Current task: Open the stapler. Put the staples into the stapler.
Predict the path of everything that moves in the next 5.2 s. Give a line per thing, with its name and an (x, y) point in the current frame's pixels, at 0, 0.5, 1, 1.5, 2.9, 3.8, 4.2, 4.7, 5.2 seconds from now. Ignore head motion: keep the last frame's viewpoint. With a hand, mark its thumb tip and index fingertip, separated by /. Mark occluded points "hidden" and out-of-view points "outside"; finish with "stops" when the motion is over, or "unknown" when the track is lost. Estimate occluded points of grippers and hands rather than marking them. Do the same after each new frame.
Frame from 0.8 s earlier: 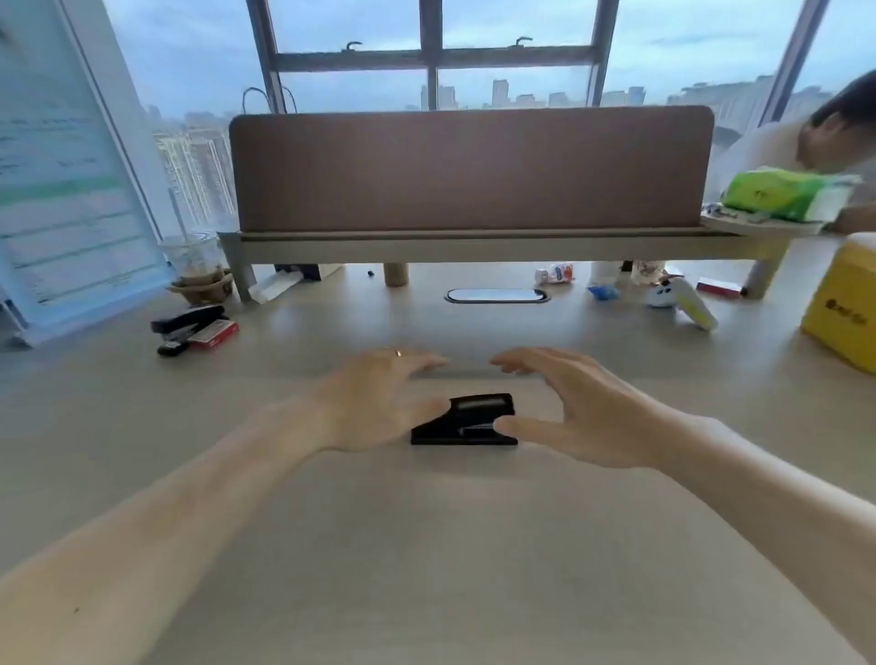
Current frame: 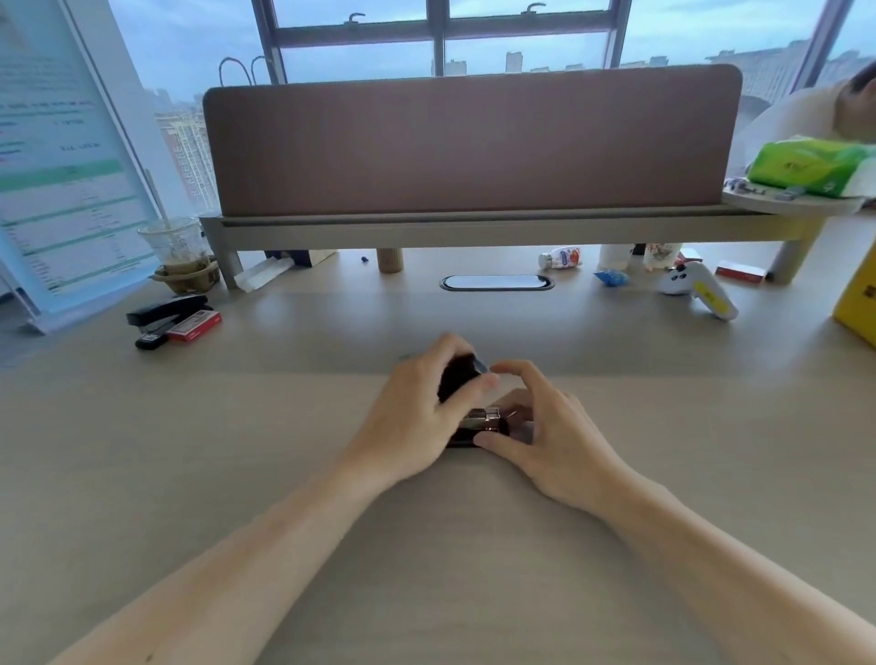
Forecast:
black stapler: (472, 415) (424, 424) (418, 427) (413, 428) (433, 432) (430, 434) (437, 434) stops
strip of silver staples: hidden (408, 359) (408, 359) hidden (468, 394) (465, 406) (468, 411) stops
left hand: (492, 379)/(475, 377) (296, 377)/(322, 385) (390, 430)/(392, 412) (408, 363)/(404, 348) (463, 398)/(478, 386) (453, 407)/(465, 402) (455, 413)/(467, 405) stops
right hand: (478, 436)/(487, 373) (480, 439)/(483, 420) (481, 438)/(482, 424) (476, 430)/(483, 392) (484, 401)/(482, 395) (484, 431)/(501, 392) (485, 427)/(490, 421) (486, 428)/(491, 420) (485, 429)/(496, 414)

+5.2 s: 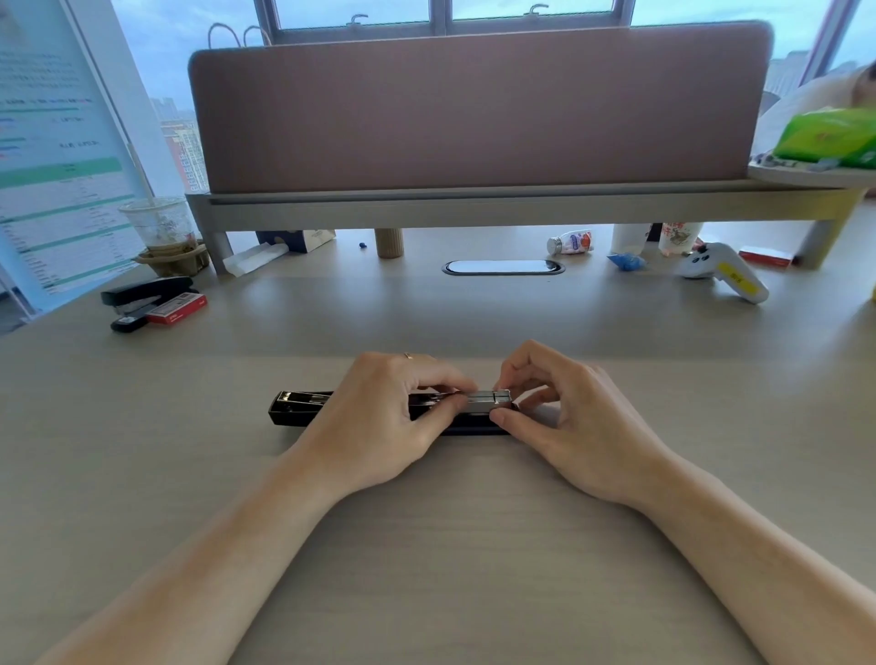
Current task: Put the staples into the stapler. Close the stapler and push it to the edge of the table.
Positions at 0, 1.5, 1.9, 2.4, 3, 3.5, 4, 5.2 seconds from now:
black stapler: (445, 415) (459, 407) (472, 410) (476, 411) (481, 410) (456, 405) (436, 374) (430, 271)
left hand: (460, 398)/(477, 390) (477, 417)/(478, 381) (501, 335)/(461, 400) (486, 339)/(465, 384) (490, 338)/(472, 374) (431, 422)/(410, 387) (414, 396)/(387, 368) (436, 293)/(408, 260)
right hand: (495, 412)/(508, 394) (497, 416)/(513, 362) (490, 414)/(510, 352) (490, 415)/(509, 346) (494, 415)/(509, 343) (489, 445)/(500, 356) (486, 443)/(494, 363) (476, 370)/(478, 319)

